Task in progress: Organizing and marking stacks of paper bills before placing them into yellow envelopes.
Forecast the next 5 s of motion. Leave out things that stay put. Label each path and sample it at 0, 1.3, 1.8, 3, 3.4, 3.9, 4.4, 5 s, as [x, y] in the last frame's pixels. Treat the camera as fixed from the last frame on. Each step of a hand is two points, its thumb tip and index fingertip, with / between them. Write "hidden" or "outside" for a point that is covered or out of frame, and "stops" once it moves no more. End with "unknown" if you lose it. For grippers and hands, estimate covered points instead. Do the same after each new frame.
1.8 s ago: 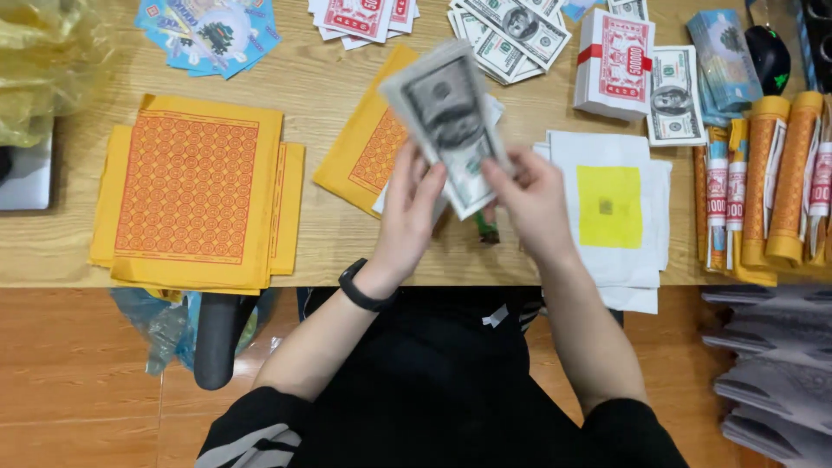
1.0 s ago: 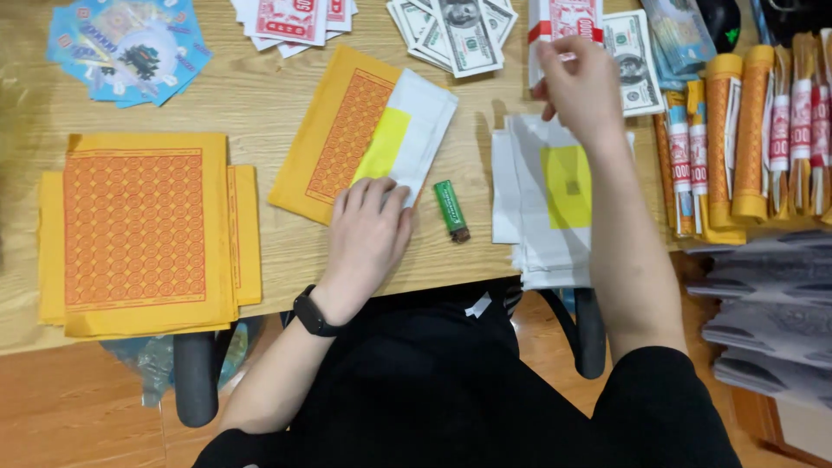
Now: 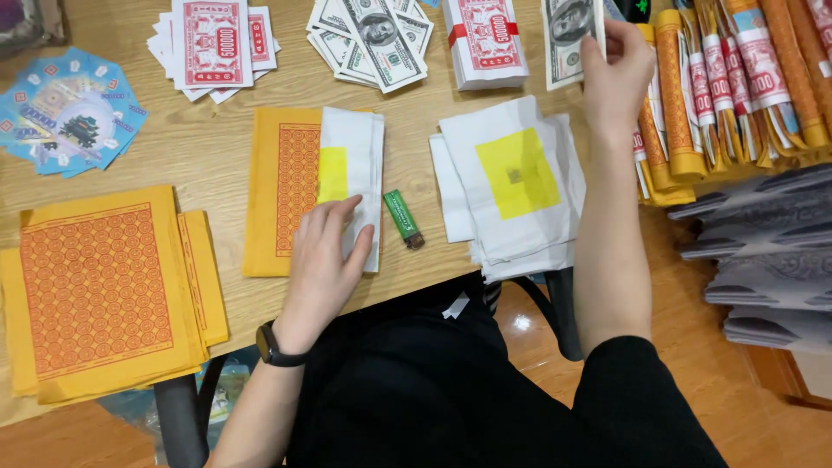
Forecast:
green lighter: [403, 218] [390, 210] [417, 189] [293, 253] [315, 248] [296, 307] [297, 265] [302, 265]
thick stack of hundred-dollar bills: [572, 29] [301, 245] [289, 242] [302, 219] [303, 237] [324, 251] [310, 241] [303, 247]
left hand: [369, 230]/[358, 200] [270, 226]/[314, 193] [213, 230]/[276, 181] [247, 220]/[294, 175] [244, 221]/[307, 171] [275, 224]/[327, 179] [226, 230]/[292, 182] [216, 202]/[308, 204]
right hand: [589, 39]/[594, 25] [389, 232]/[387, 216] [403, 204]/[399, 184] [309, 263]/[306, 246] [316, 266]/[313, 242] [300, 289]/[291, 284] [312, 279]/[308, 257] [314, 276]/[306, 251]

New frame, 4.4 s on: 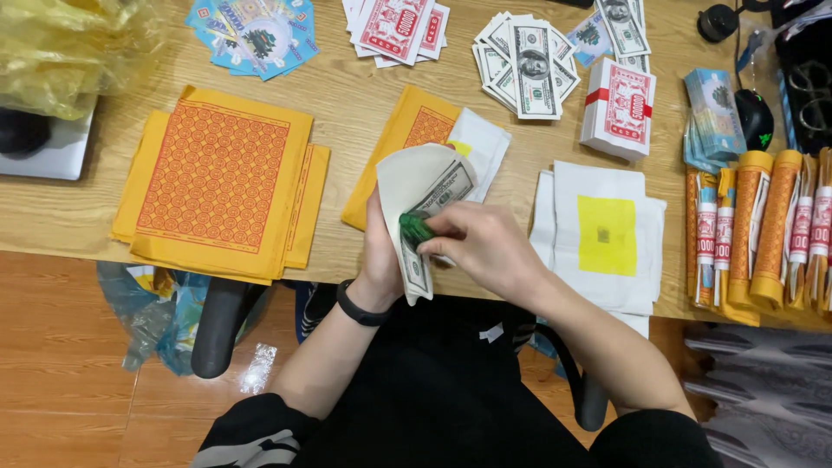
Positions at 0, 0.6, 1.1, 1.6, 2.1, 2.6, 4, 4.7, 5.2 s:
green lighter: [416, 229] [423, 231] [399, 246] [420, 204] [415, 240] [399, 222] [420, 241] [407, 224] [405, 268]
left hand: [375, 174]/[440, 159] [378, 147]/[452, 182] [316, 189]/[372, 205] [305, 197]/[362, 213] [293, 199]/[351, 211] [301, 200]/[359, 212] [314, 204]/[373, 209] [326, 199]/[383, 205] [333, 199]/[390, 205]
right hand: [422, 246]/[426, 226] [430, 244]/[427, 220] [418, 234]/[410, 226] [428, 220]/[428, 200] [430, 224]/[421, 222] [408, 231]/[409, 216] [430, 254]/[420, 233] [413, 239]/[416, 222] [418, 257]/[412, 247]

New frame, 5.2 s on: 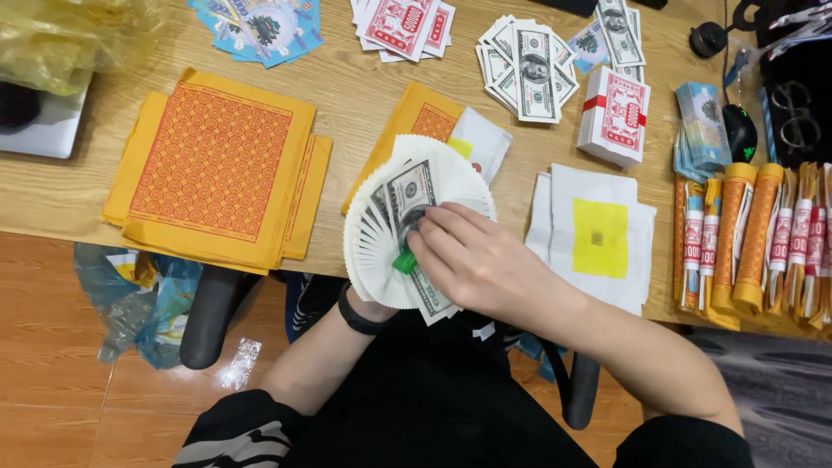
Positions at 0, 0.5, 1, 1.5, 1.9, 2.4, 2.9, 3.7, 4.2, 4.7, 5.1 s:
green lighter: [407, 259] [413, 209] [396, 243] [419, 229] [406, 248] [407, 227] [450, 190] [682, 184] [667, 189] [646, 197] [646, 197]
thick stack of hundred-dollar bills: [416, 225] [414, 218] [404, 220] [402, 220] [405, 217] [416, 211] [468, 169] [474, 179] [476, 179] [477, 192] [473, 200]
left hand: [329, 189]/[386, 197] [322, 200]/[379, 204] [332, 193]/[388, 197] [331, 202]/[388, 203] [353, 164]/[426, 167] [363, 163]/[447, 165] [405, 192]/[440, 163] [439, 196]/[439, 173] [440, 199]/[441, 179] [445, 209]/[452, 189] [443, 211]/[448, 192]
right hand: [420, 249]/[415, 239] [422, 226]/[423, 204] [421, 232]/[409, 225] [438, 235]/[427, 207] [424, 233]/[417, 231] [407, 252]/[411, 215] [447, 206]/[457, 177] [671, 193]/[701, 178] [612, 176]/[608, 172] [515, 167]/[527, 128] [491, 169]/[495, 135]

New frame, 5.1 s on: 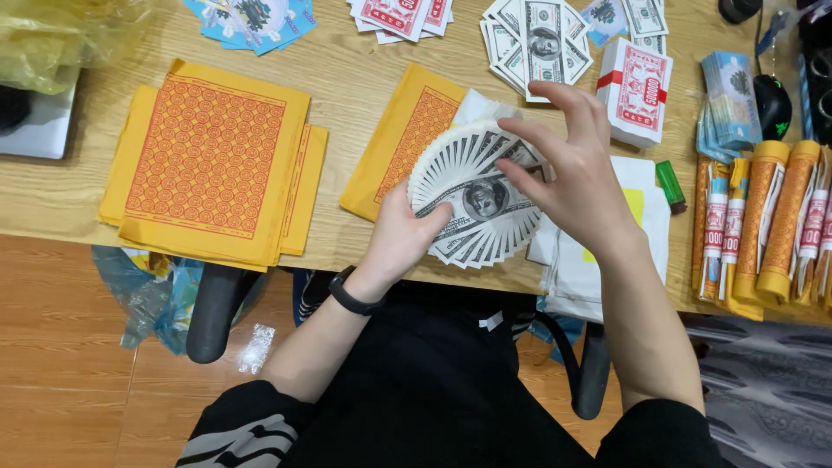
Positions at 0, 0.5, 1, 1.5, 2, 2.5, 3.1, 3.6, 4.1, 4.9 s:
thick stack of hundred-dollar bills: [478, 194] [475, 193] [477, 197] [476, 199] [471, 199] [445, 191] stops
thin bunch of hundred-dollar bills: hidden hidden hidden hidden hidden [491, 224] [449, 196] [457, 232] [453, 232] [562, 37]
left hand: [449, 204]/[455, 184] [447, 204]/[455, 184] [447, 208]/[457, 187] [449, 209]/[453, 181] [445, 208]/[429, 153] [478, 246]/[468, 162] [458, 245]/[489, 208] [471, 261]/[493, 255] [469, 261]/[494, 224] [464, 210]/[471, 170]
right hand: [499, 160]/[503, 124] [514, 183]/[509, 176] [492, 159]/[486, 128] [494, 153]/[493, 148] [491, 191]/[497, 130] [516, 227]/[503, 181] [524, 185]/[509, 155] [487, 181]/[453, 154] [507, 181]/[473, 134] [611, 42]/[619, 40]

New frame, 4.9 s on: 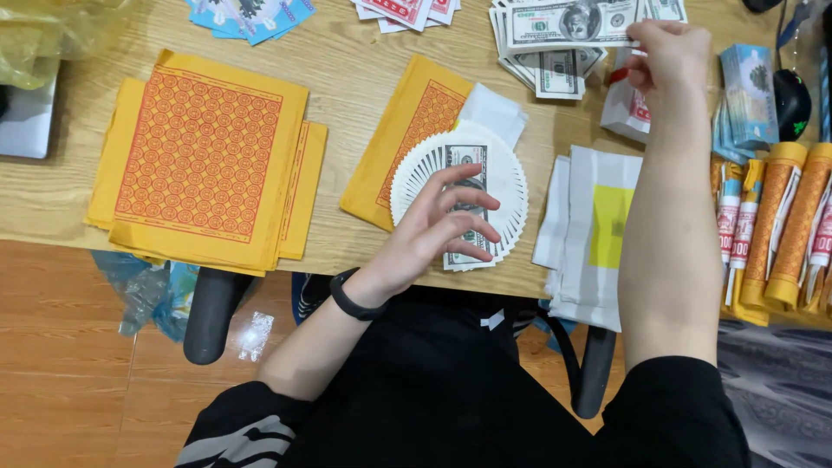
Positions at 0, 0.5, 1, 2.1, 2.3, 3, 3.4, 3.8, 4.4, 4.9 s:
thin bunch of hundred-dollar bills: [576, 22] [554, 35] [554, 35] [554, 35] [554, 35] [554, 35] [554, 35] [554, 35] [554, 35] hidden
thin bunch of hundred-dollar bills: hidden hidden hidden hidden [463, 180] [445, 197] [469, 207] [477, 221] [613, 37] [557, 34]
left hand: [473, 217]/[480, 172] [460, 233]/[465, 230] [466, 231]/[465, 232] [464, 234]/[470, 223] [466, 237]/[469, 225] [466, 240]/[488, 191] [482, 249]/[495, 255] [457, 244]/[470, 230] [460, 227]/[476, 208] [488, 211]/[485, 193]
right hand: [629, 30]/[638, 28] [522, 81]/[508, 72] [474, 137]/[429, 138] [453, 180]/[448, 172] [471, 178]/[458, 149] [528, 154]/[516, 126] [516, 171]/[484, 125] [515, 203]/[514, 196] outside/[687, 1] [591, 15]/[592, 14]

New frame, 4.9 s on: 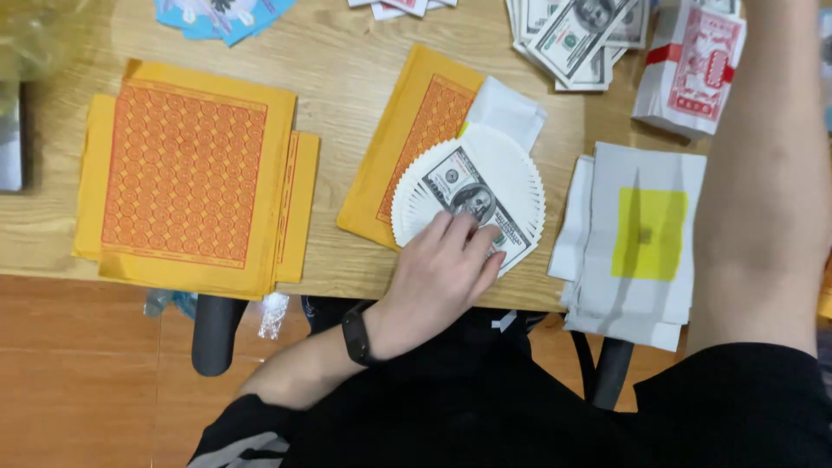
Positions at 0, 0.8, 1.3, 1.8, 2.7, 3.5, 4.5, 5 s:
thin bunch of hundred-dollar bills: hidden hidden hidden [464, 250] [453, 229] [501, 233] [511, 300] outside
left hand: [500, 255]/[497, 233] [476, 264]/[473, 263] [479, 267]/[475, 262] [476, 273]/[485, 255] [476, 275]/[483, 259] [487, 292]/[459, 250] [495, 310]/[521, 265] [467, 316]/[481, 267]
right hand: [628, 4]/outside [499, 169]/[461, 150] [480, 187]/[453, 173] [459, 230]/[442, 218] [445, 205]/[445, 166] [506, 223]/[514, 155] [572, 265]/[553, 255] [666, 41]/[687, 38]

